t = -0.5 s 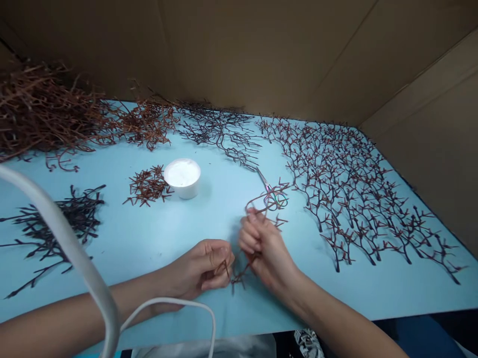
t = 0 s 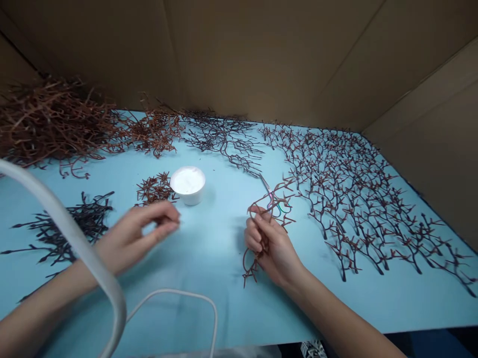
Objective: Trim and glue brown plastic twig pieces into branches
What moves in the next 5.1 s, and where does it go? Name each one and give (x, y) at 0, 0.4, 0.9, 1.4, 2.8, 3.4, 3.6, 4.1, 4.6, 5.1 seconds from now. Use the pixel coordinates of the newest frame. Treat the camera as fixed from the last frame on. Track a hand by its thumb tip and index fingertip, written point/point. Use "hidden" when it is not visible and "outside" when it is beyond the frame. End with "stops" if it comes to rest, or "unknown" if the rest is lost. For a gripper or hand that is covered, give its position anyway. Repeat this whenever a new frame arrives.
brown plastic branch: (264, 229) (257, 225) (239, 233) (234, 268) (236, 263) (261, 303) (264, 300) (254, 298) (241, 285) (246, 298)
small brown twig piece: hidden hidden hidden (209, 224) hidden (232, 259) (234, 258) (223, 259) (217, 236) hidden
left hand: (182, 229)/(178, 233) (152, 193)/(152, 188) (152, 187)/(163, 171) (216, 222)/(213, 227) (242, 263)/(242, 244) (243, 263)/(215, 290) (234, 259)/(203, 289) (223, 274)/(191, 292) (159, 206)/(155, 212) (229, 263)/(221, 267)
right hand: (252, 214)/(252, 213) (243, 219)/(238, 217) (230, 240)/(221, 234) (237, 244)/(230, 230) (242, 247)/(239, 267) (249, 255)/(255, 283) (250, 250)/(255, 282) (240, 254)/(244, 287) (223, 232)/(223, 257) (220, 249)/(231, 276)

